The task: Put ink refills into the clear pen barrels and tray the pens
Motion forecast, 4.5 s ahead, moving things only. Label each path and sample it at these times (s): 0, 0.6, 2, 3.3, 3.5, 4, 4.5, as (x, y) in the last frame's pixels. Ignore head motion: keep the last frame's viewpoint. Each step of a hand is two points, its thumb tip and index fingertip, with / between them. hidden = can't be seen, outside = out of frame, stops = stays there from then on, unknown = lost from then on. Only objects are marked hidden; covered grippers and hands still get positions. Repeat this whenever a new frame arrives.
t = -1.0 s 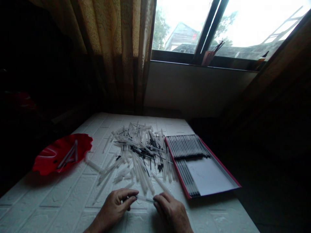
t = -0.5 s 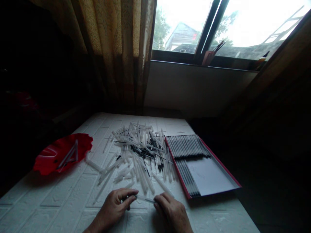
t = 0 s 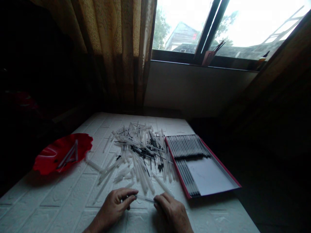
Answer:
clear pen with black tip: (147, 200) (149, 201) (164, 200) (149, 201) (149, 201) (149, 206) (147, 205)
clear pen cap: hidden hidden (116, 176) (141, 189) (142, 190) (144, 205) (165, 186)
left hand: (136, 197)/(139, 194) (135, 200)/(137, 196) (117, 180)/(121, 177) (142, 187)/(142, 186) (144, 191)/(144, 191) (142, 209)/(146, 208) (142, 207)/(145, 210)
right hand: (157, 203)/(155, 203) (157, 202)/(156, 200) (165, 194)/(160, 191) (150, 203)/(149, 214) (150, 203)/(147, 211) (155, 210)/(154, 211) (153, 210)/(154, 213)

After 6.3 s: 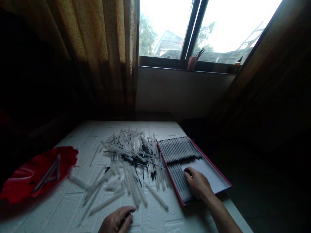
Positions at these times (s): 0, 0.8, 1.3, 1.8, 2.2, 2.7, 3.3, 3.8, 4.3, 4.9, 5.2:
clear pen with black tip: (190, 189) (189, 185) (188, 182) stops
clear pen barrel: (156, 196) (156, 196) (155, 196) (153, 209) (146, 210) (154, 204) (155, 205) (151, 214) (144, 215) (143, 218) (153, 205)
black ink refill: hidden hidden hidden hidden hidden hidden (146, 161) (144, 183) (140, 182) (143, 189) (151, 192)
right hand: (186, 172)/(183, 173) (174, 176)/(171, 177) (168, 205)/(161, 202) (159, 213)/(155, 209) (156, 210)/(155, 206) (162, 191)/(158, 194) (163, 191)/(158, 191) (154, 202)/(148, 199) (145, 211)/(140, 205) (143, 211)/(140, 215) (151, 200)/(146, 202)

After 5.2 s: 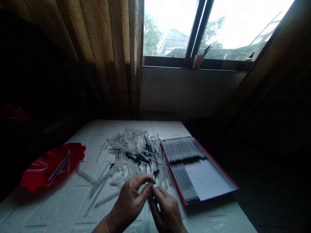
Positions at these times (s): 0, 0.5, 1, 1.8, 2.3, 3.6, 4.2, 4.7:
clear pen barrel: (155, 201) (161, 192) (162, 190) (148, 199) (141, 208) stops
black pen tip: hidden hidden (156, 171) (138, 187) (131, 196) (127, 204) stops
left hand: (151, 184)/(154, 183) (147, 179)/(151, 175) (154, 174)/(155, 172) (135, 188)/(137, 184) (131, 197)/(133, 194) (126, 205)/(129, 203) stops
right hand: (152, 196)/(147, 197) (162, 195)/(158, 192) (161, 194)/(157, 189) (152, 207)/(146, 202) (145, 216)/(139, 213) (146, 212)/(144, 207) (148, 210)/(146, 214) (151, 210)/(149, 211)

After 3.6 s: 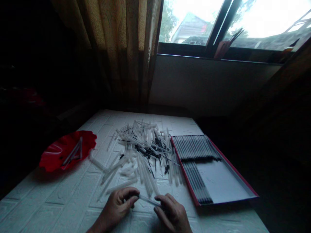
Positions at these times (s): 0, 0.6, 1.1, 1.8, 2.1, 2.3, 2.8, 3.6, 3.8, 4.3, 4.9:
clear pen barrel: (151, 201) (151, 201) (151, 200) (151, 200) (151, 198) (150, 199) (150, 199) (171, 200) (174, 203) (171, 194) (151, 209)
clear pen cap: hidden hidden hidden hidden hidden hidden (125, 174) (125, 174) (128, 173) (136, 181) (142, 194)
black pen tip: (138, 196) (138, 197) (137, 195) (136, 195) (136, 194) (135, 194) (135, 194) (159, 214) hidden hidden hidden
left hand: (137, 197)/(139, 194) (137, 197)/(138, 196) (137, 198)/(138, 195) (137, 196)/(137, 193) (137, 196)/(137, 193) (137, 195)/(137, 193) (133, 194)/(136, 193) (133, 189)/(137, 188) (128, 179)/(133, 177) (138, 178)/(140, 174) (143, 191)/(142, 186)
right hand: (157, 206)/(154, 200) (159, 205)/(156, 207) (162, 205)/(160, 206) (165, 204)/(159, 205) (164, 203)/(162, 204) (165, 203)/(161, 207) (165, 203)/(162, 209) (177, 191)/(173, 189) (177, 194)/(172, 190) (172, 197)/(165, 190) (153, 211)/(148, 214)

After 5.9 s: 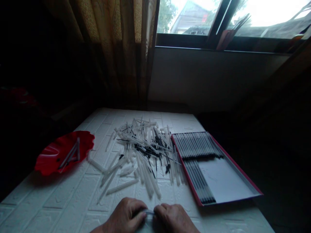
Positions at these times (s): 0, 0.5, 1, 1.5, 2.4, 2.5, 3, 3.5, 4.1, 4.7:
clear pen barrel: (151, 212) (152, 211) (215, 175) (210, 184) (208, 181) stops
clear pen barrel: hidden hidden hidden hidden hidden hidden (153, 178) (157, 195) (167, 196) (169, 199)
clear pen cap: (173, 191) (194, 174) (212, 159) hidden hidden hidden hidden hidden hidden hidden
left hand: (145, 215)/(151, 219) (145, 214)/(151, 210) unknown
right hand: (157, 214)/(157, 218) (158, 214)/(156, 214) (214, 164)/(209, 163) (207, 171)/(203, 168) (158, 173)/(156, 171) (154, 171)/(153, 168) (158, 171)/(156, 173) (173, 193)/(169, 191) (177, 184)/(170, 185) (176, 184)/(169, 184)

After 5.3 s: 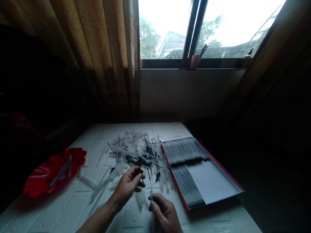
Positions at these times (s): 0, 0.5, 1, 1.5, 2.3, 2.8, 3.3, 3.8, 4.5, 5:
clear pen barrel: (151, 206) (149, 208) (151, 208) (157, 210) (155, 197) (154, 197) (148, 199) stops
black ink refill: (142, 177) (144, 176) (148, 188) hidden hidden hidden hidden hidden hidden hidden
black pen tip: (113, 170) (113, 170) (113, 170) (113, 170) (112, 169) (112, 167) (135, 191) (136, 194) (135, 196) (135, 197)
left hand: (143, 172)/(144, 173) (148, 180)/(146, 178) (153, 191)/(151, 191) (136, 191)/(140, 188) (111, 171)/(112, 171) (111, 170)/(114, 170) (136, 191)/(136, 189) (137, 195)/(138, 193) stops
right hand: (152, 202)/(148, 203) (150, 206)/(145, 207) (151, 206)/(145, 201) (159, 206)/(154, 202) (157, 201)/(153, 197) (156, 202)/(152, 197) (154, 205)/(147, 198) stops

